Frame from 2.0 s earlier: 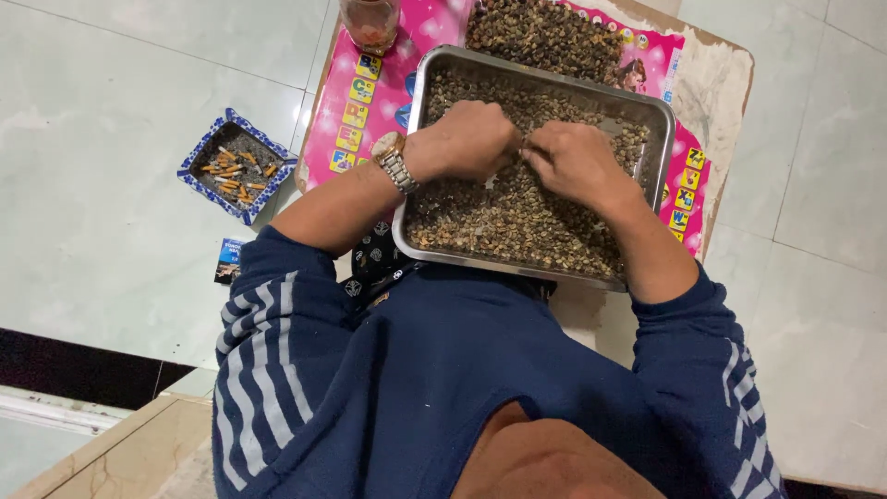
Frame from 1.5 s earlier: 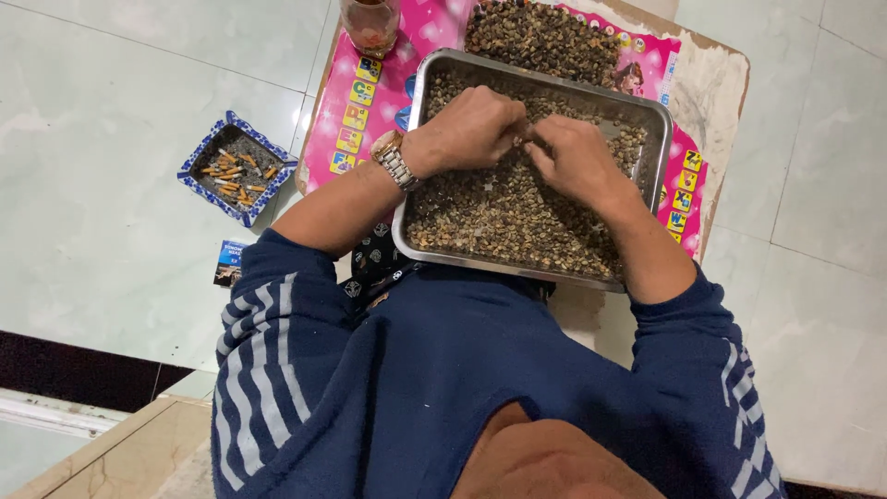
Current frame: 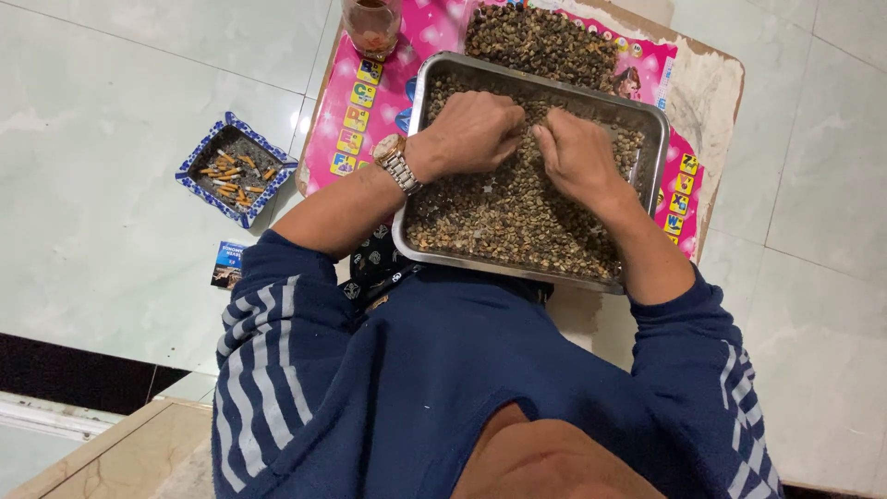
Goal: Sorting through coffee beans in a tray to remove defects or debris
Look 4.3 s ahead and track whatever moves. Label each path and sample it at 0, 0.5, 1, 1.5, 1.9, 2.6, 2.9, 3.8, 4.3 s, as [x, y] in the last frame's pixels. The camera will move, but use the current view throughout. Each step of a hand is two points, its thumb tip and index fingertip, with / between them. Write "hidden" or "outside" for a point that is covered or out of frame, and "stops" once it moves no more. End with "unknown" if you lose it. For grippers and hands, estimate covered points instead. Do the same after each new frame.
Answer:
left hand: [508, 133]/[500, 135] [513, 134]/[501, 128] [513, 128]/[501, 122] [511, 124]/[503, 119] [509, 120]/[501, 119] [509, 122]/[502, 118] [506, 117]/[502, 117] [508, 139]/[499, 129] [495, 151]/[488, 142]
right hand: [539, 128]/[555, 142] [538, 130]/[556, 145] [544, 126]/[554, 132] [550, 125]/[557, 127] [552, 123]/[558, 126] [548, 126]/[555, 128] [547, 127]/[554, 127] [575, 69]/[573, 56] [533, 172]/[536, 164]

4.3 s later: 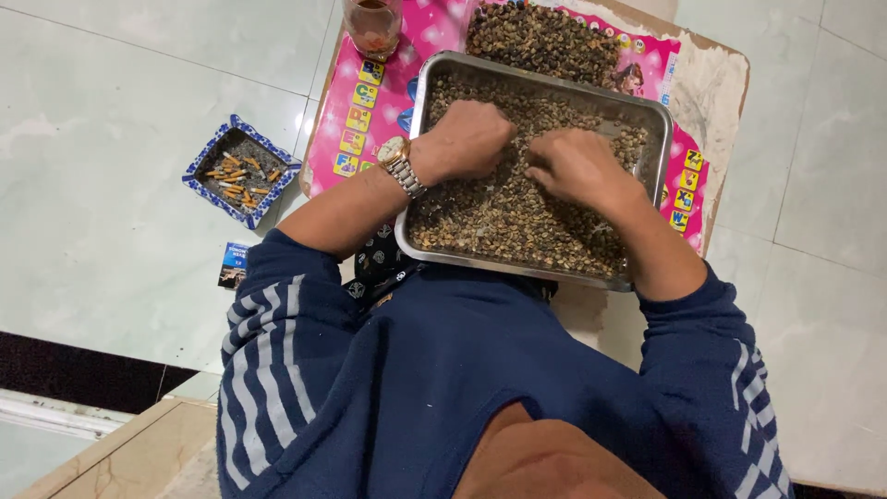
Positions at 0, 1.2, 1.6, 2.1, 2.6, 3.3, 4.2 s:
small brown coffee bean: hidden hidden [532, 141] [527, 137] [575, 44] hidden hidden
left hand: [496, 151]/[489, 142] [512, 128]/[503, 126] [521, 139]/[512, 135] [526, 135]/[503, 137] [513, 128]/[505, 121] [500, 165]/[496, 161] [492, 117]/[484, 106]
right hand: [535, 171]/[537, 163] [534, 159]/[539, 156] [532, 150]/[529, 146] [536, 146]/[527, 139] [585, 53]/[583, 39] [525, 174]/[529, 169] [547, 142]/[562, 118]

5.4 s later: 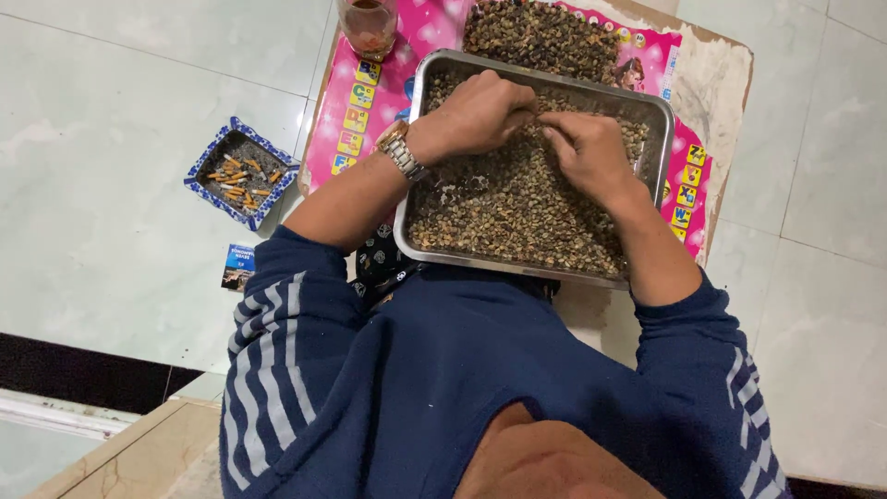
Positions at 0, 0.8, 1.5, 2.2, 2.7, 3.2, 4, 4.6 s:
small brown coffee bean: [538, 118] [535, 125] [534, 132] [538, 133] [548, 137] [545, 120] stops
left hand: [519, 121]/[526, 115] [513, 119]/[510, 130] [533, 129]/[522, 132] [543, 130]/[529, 137] [537, 141]/[524, 141] [536, 120]/[512, 130] [509, 125]/[530, 133] [543, 116]/[535, 117]

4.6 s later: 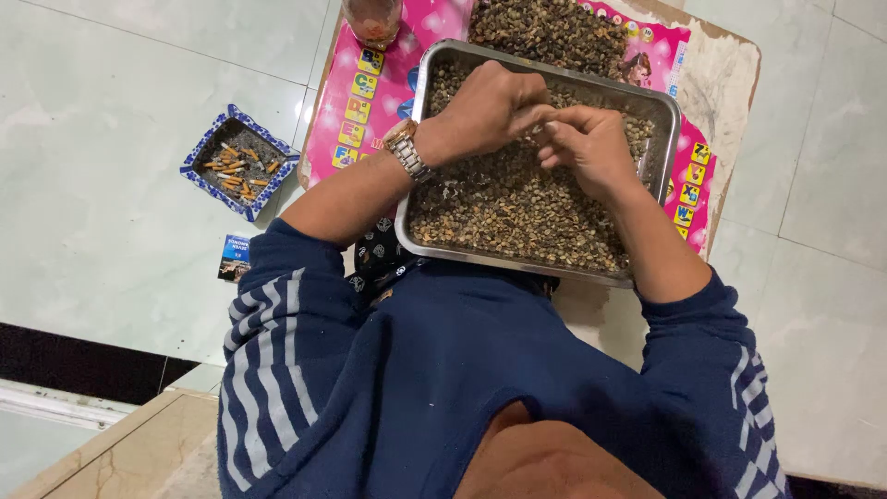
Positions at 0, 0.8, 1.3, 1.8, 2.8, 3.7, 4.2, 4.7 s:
small brown coffee bean: [549, 119] [552, 121] [551, 118] [547, 120] [547, 121] [553, 115] [556, 116] [569, 80]
left hand: [546, 111]/[538, 112] [540, 118]/[557, 123] [532, 121]/[547, 114] [528, 116]/[541, 118] [529, 121]/[544, 126] [540, 111]/[532, 115] [537, 116]/[547, 113] [553, 125]/[545, 124]
right hand: [549, 128]/[542, 119] [553, 125]/[556, 125] [554, 122]/[550, 129] [553, 127]/[544, 129] [550, 133]/[542, 139] [558, 124]/[544, 121] [561, 126]/[548, 131] [557, 126]/[555, 133]

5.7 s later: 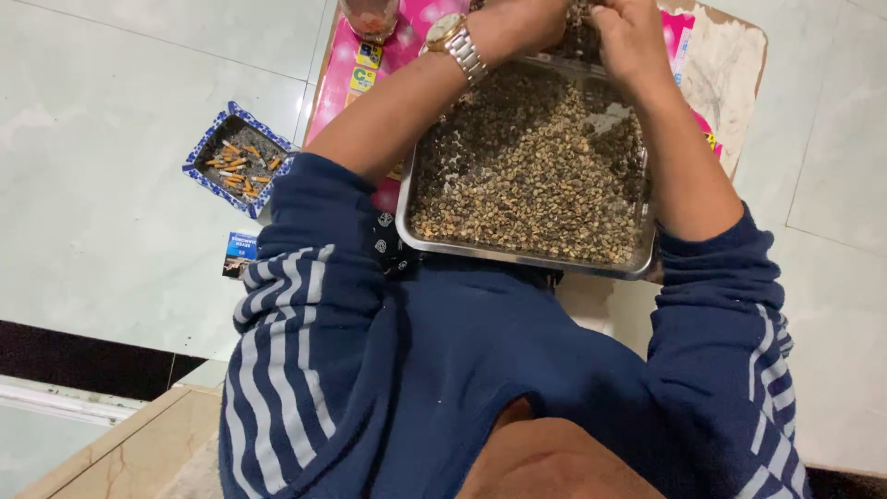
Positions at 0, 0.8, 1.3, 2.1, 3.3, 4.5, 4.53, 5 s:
left hand: [542, 25]/[539, 40] [506, 152]/[502, 153] [497, 129]/[505, 129] [516, 125]/[519, 125] [496, 146]/[496, 142] [495, 142]/[494, 138] [499, 142]/[496, 137] [490, 115]/[497, 123]
right hand: [601, 13]/[593, 26] [530, 155]/[517, 147] [527, 154]/[527, 137] [526, 150]/[528, 144] [522, 148]/[520, 129] [520, 148]/[519, 138] [522, 144]/[520, 133] [499, 171]/[510, 139]

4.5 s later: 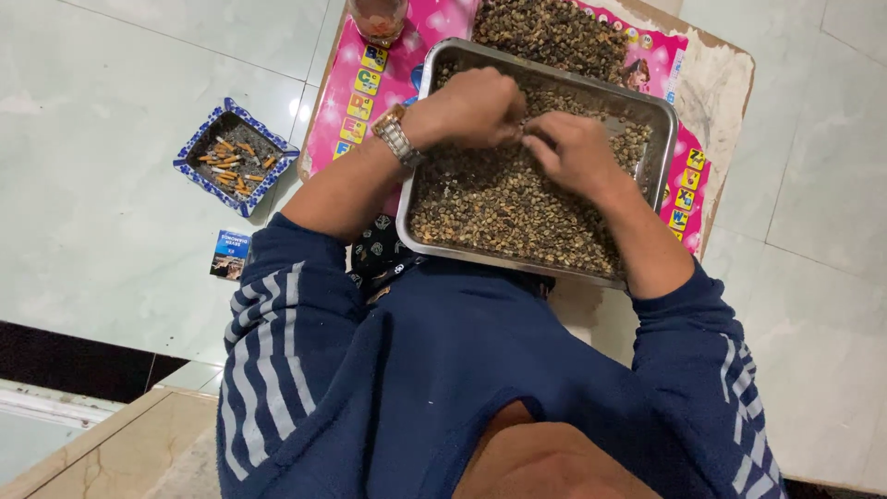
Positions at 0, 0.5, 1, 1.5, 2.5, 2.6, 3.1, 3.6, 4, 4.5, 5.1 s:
left hand: [509, 137]/[507, 132] [502, 110]/[508, 119] [522, 109]/[502, 119] [474, 159]/[472, 145] [500, 148]/[498, 147] [498, 141]/[498, 145] [539, 24]/[556, 18] [504, 78]/[502, 88] [486, 147]/[487, 142] [512, 139]/[513, 137] [509, 111]/[512, 116]
right hand: [531, 140]/[530, 129] [507, 166]/[519, 135] [524, 144]/[527, 121] [523, 157]/[524, 152] [532, 159]/[531, 151] [531, 157]/[529, 149] [529, 156]/[528, 150] [527, 159]/[542, 153] [525, 161]/[533, 152] [535, 143]/[532, 134] [551, 138]/[532, 118]

